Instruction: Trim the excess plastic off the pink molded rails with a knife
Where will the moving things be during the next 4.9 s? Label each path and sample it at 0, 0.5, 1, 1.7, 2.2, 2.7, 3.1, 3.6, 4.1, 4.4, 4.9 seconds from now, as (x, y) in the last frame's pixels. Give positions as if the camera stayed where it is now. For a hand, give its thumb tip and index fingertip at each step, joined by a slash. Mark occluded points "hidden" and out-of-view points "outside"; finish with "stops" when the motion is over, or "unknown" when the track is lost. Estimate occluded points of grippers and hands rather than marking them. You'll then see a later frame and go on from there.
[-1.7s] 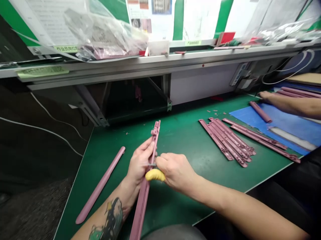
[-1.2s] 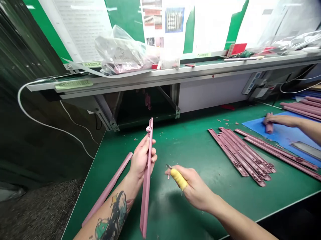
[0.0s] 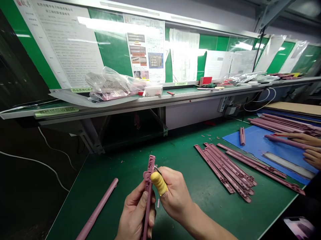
pink molded rail: (148, 203) (153, 199) (141, 203) hidden (101, 176) (110, 182) (116, 186) (112, 227) (121, 221) (116, 181) (130, 212)
red-handled trimming knife: (160, 173) (158, 177) (171, 208) (160, 211) (149, 227) (170, 187) (163, 209) (165, 205) (162, 196) (163, 204) (185, 189)
right hand: (152, 175)/(158, 189) (156, 183)/(158, 186) (165, 219)/(160, 209) (152, 212)/(148, 213) outside/(137, 221) (169, 199)/(164, 201) (150, 235)/(165, 211) (159, 213)/(168, 210) (157, 202)/(167, 200) (158, 210)/(166, 204) (181, 176)/(172, 185)

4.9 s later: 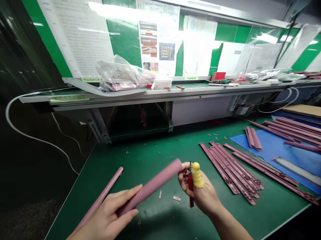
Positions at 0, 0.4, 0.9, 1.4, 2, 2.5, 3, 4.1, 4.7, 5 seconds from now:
pink molded rail: (138, 197) (139, 173) (142, 173) (136, 171) (147, 171) (184, 167) (214, 171) stops
pink molded rail: (99, 202) (99, 202) (99, 202) (99, 202) (99, 202) (133, 191) (154, 183) (153, 194) (146, 192) (126, 187)
red-handled trimming knife: (191, 183) (147, 199) (151, 202) outside (157, 193) (198, 186) (181, 180) (182, 183) (189, 201) (165, 184)
left hand: (137, 200)/(145, 181) (141, 160)/(142, 161) (139, 160)/(147, 156) (138, 159)/(141, 155) (153, 164)/(149, 155) unknown
right hand: (187, 170)/(177, 178) outside/(151, 212) outside/(154, 214) (154, 218)/(142, 233) (159, 198)/(157, 188) (190, 185)/(194, 190) (185, 184)/(178, 182) (177, 190)/(173, 185) (183, 186)/(175, 196) (160, 209)/(162, 187)

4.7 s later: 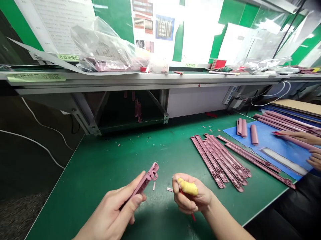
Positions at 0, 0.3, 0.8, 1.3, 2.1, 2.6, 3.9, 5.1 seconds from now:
pink molded rail: (136, 193) (110, 186) (99, 178) (130, 201) (114, 163) (146, 196) (140, 191) (143, 211)
red-handled trimming knife: (185, 195) (160, 178) (161, 190) (163, 184) (160, 200) (176, 164) (175, 150) (163, 168)
left hand: (141, 192)/(145, 172) (132, 191)/(144, 178) (116, 191)/(141, 179) (135, 208)/(146, 179) (120, 183)/(144, 178) (152, 172)/(152, 165) (156, 159)/(160, 154) (154, 175)/(156, 165)
right hand: (179, 180)/(170, 190) (153, 207)/(155, 181) (159, 192)/(165, 189) (163, 188)/(165, 182) (155, 201)/(162, 193) (175, 170)/(167, 164) (170, 170)/(173, 156) (154, 173)/(165, 175)

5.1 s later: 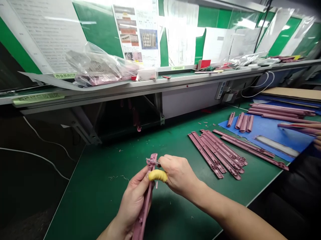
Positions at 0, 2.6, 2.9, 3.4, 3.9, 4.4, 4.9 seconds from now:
pink molded rail: (144, 203) hidden (80, 154) (57, 160) (120, 174) (115, 170) (103, 178)
red-handled trimming knife: (160, 165) (170, 210) (159, 193) (163, 174) (167, 184) (170, 189) (164, 191)
right hand: (152, 170)/(163, 172) (163, 227)/(162, 213) (163, 200)/(155, 194) (171, 173)/(164, 174) (144, 199)/(149, 195) (166, 200)/(161, 189) (154, 203)/(168, 194)

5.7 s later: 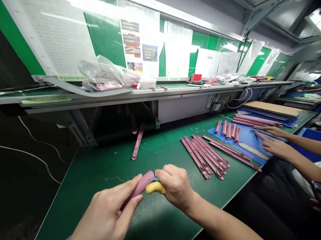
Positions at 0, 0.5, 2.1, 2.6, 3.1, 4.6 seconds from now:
pink molded rail: (123, 201) (108, 186) (191, 162) stops
pink molded rail: (138, 141) (138, 141) (136, 173) (135, 177) (134, 181) (125, 188)
red-handled trimming knife: (158, 179) (154, 194) (154, 180) (162, 179) (169, 178) (170, 189)
left hand: (141, 201)/(148, 176) (129, 190)/(143, 176) (138, 180)/(140, 165) unknown
right hand: (150, 190)/(159, 183) (149, 196)/(157, 192) (136, 180)/(137, 184) unknown

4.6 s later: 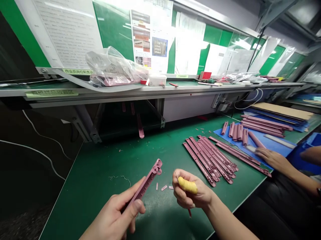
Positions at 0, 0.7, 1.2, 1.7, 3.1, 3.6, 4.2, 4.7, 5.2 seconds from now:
pink molded rail: (139, 193) (109, 183) (110, 180) (111, 177) (143, 205) (134, 175) (136, 171) (141, 199) (141, 212)
red-handled trimming knife: (185, 195) (166, 183) (164, 182) (163, 186) (157, 177) (153, 195) (137, 224) (165, 154) (158, 170)
left hand: (142, 196)/(146, 179) (117, 191)/(139, 175) unknown
right hand: (179, 176)/(171, 182) (161, 188)/(168, 184) (163, 187)/(165, 179) (158, 192)/(163, 184) (150, 183)/(163, 183) (145, 233)/(148, 201) outside/(147, 228) (158, 169)/(161, 159) (149, 182)/(162, 175)

